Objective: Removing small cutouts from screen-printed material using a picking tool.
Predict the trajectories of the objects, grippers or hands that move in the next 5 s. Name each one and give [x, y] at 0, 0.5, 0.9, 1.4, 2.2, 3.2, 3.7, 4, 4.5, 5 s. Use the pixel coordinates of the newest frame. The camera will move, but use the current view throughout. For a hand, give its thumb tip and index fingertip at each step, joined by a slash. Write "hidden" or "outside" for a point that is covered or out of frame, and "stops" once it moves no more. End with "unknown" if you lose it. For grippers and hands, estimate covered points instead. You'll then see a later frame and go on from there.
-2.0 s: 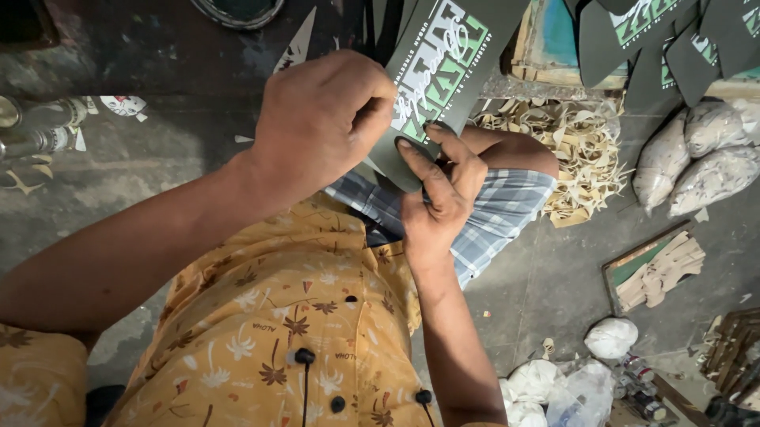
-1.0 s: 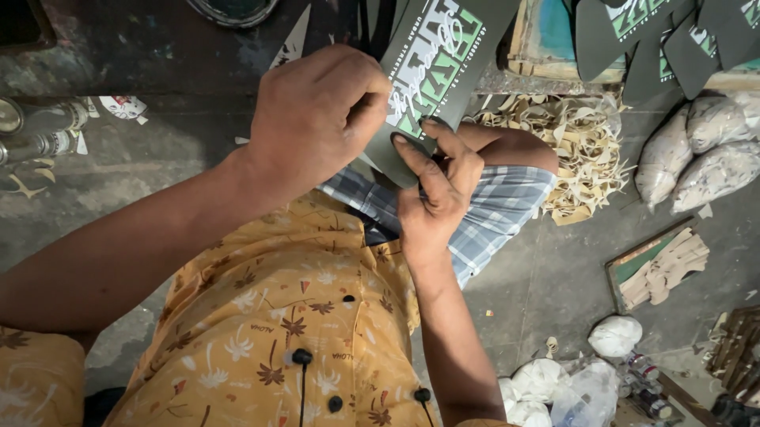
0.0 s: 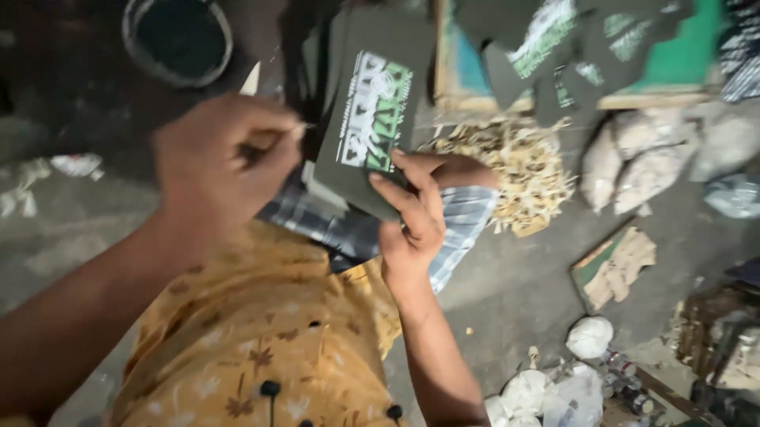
thin metal picking tool: [304, 126] [197, 119] hidden hidden [336, 101] [338, 94] [298, 112] [247, 101] hidden hidden
dark green printed panel: [374, 113] outside outside stops
dark green printed panel: hidden [366, 106] [366, 106] [366, 106] [366, 106] [366, 106] [464, 76] [487, 4] outside outside
left hand: [295, 133]/[287, 126] [187, 126]/[177, 109] [192, 73]/[187, 65] [202, 49]/[201, 45] [354, 105]/[343, 97] [347, 96]/[339, 94] [289, 105]/[284, 103] [244, 110]/[235, 101] [194, 34]/[185, 26] [201, 30]/[197, 25]
right hand: [388, 212]/[378, 175] [638, 63]/[639, 34] [392, 198]/[382, 176] [387, 198]/[377, 175] [378, 195]/[369, 172] [375, 196]/[367, 173] [530, 124]/[525, 120] unknown

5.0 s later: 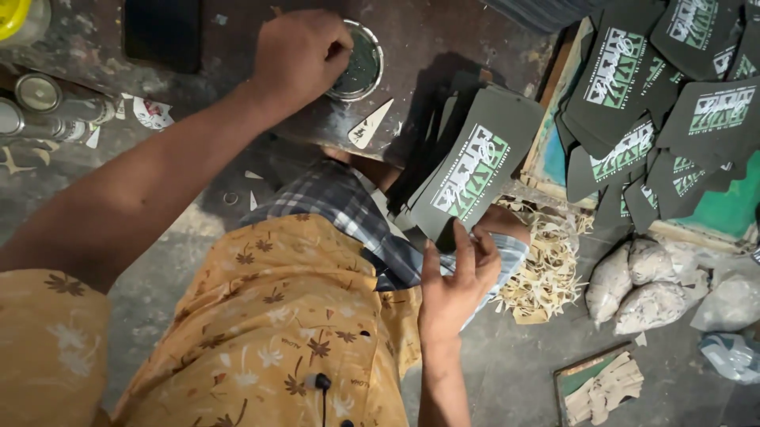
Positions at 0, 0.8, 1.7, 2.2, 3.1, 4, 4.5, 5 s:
thin metal picking tool: hidden hidden [485, 145] [487, 145] [491, 145] [480, 112] [447, 121] [416, 130]
left hand: [341, 49]/[341, 45] [343, 51]/[339, 47] [478, 145]/[478, 140] [478, 147]/[480, 144] [506, 150]/[509, 144] [479, 115]/[474, 115] [327, 61]/[328, 56] [406, 123]/[405, 118]
right hand: [429, 247]/[458, 225] [441, 254]/[448, 231] [431, 254]/[430, 224] [427, 248]/[429, 225] [425, 254]/[427, 226] [424, 254]/[423, 229] [427, 254]/[432, 234] [432, 247]/[435, 214]

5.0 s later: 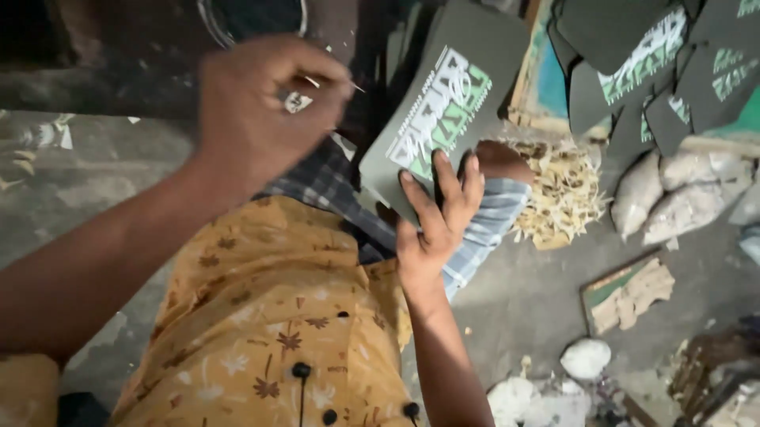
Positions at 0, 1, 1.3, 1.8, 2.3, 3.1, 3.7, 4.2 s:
thin metal picking tool: [351, 85] [426, 108] [424, 107] [426, 99] [421, 106] [424, 102] hidden hidden
left hand: [337, 79]/[335, 73] [421, 104]/[414, 102] [420, 101]/[413, 99] [413, 102]/[408, 102] [413, 109]/[408, 106] [416, 104]/[408, 99] [414, 113]/[406, 105] [255, 26]/[246, 20]
right hand: [412, 214]/[407, 177] [408, 195]/[408, 179] [409, 196]/[408, 179] [408, 194]/[408, 180] [408, 196]/[408, 180] stops

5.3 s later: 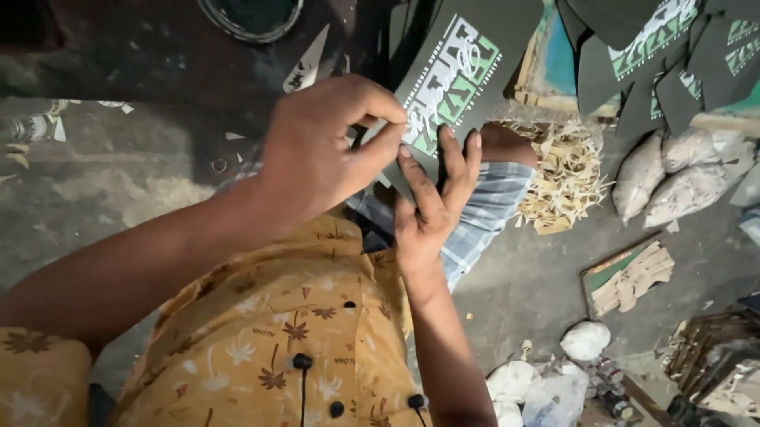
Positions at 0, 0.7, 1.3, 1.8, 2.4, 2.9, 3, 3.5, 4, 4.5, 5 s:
left hand: [403, 123]/[393, 121] [409, 115]/[399, 122] [412, 120]/[400, 122] outside outside [407, 122]/[396, 122] [405, 122]/[396, 122] [406, 121]/[397, 124] [407, 120]/[399, 121] [408, 105]/[394, 105] [409, 103]/[397, 107]

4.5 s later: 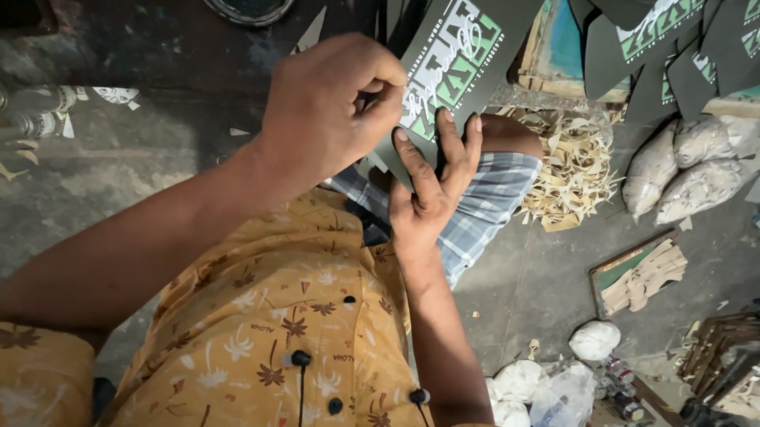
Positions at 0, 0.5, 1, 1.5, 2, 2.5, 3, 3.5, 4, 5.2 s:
thin metal picking tool: hidden hidden hidden hidden [354, 53] [294, 6] outside [309, 28] [419, 74] [418, 74]
dark green printed panel: [451, 66] [451, 66] [451, 66] [451, 66] [727, 9] outside stops
left hand: [402, 84]/[387, 84] [403, 83]/[390, 86] [403, 81]/[388, 90] [401, 81]/[390, 86] [328, 54]/[325, 53] outside outside [304, 20]/[294, 21] [413, 75]/[403, 72] [411, 77]/[403, 76]
right hand: [410, 175]/[395, 137] [409, 171]/[396, 137] [408, 170]/[396, 137] [409, 169]/[397, 136] [739, 73]/outside unknown

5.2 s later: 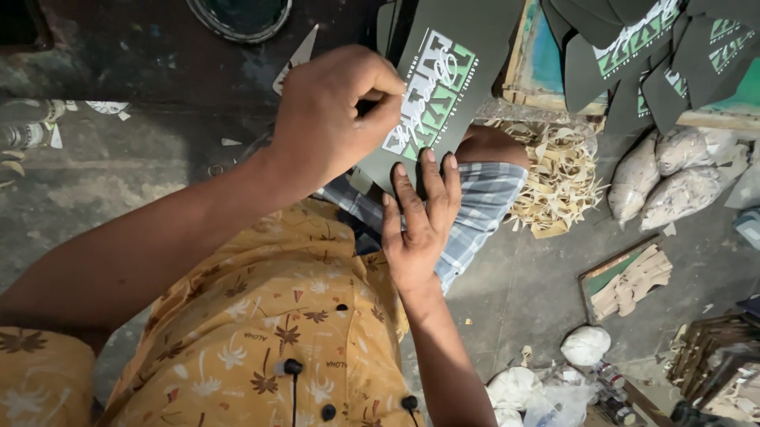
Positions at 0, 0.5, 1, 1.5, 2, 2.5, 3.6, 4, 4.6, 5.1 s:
thin metal picking tool: [405, 93] [404, 97] [315, 41] outside [335, 38] [427, 66] [286, 37] [245, 28] [252, 26] [461, 65]
left hand: [399, 95]/[391, 94] [399, 99]/[389, 95] [265, 7]/[261, 4] outside [322, 29]/[315, 31] [422, 61]/[411, 65] outside [240, 31]/[230, 24] [251, 28]/[241, 25] [456, 66]/[448, 55]

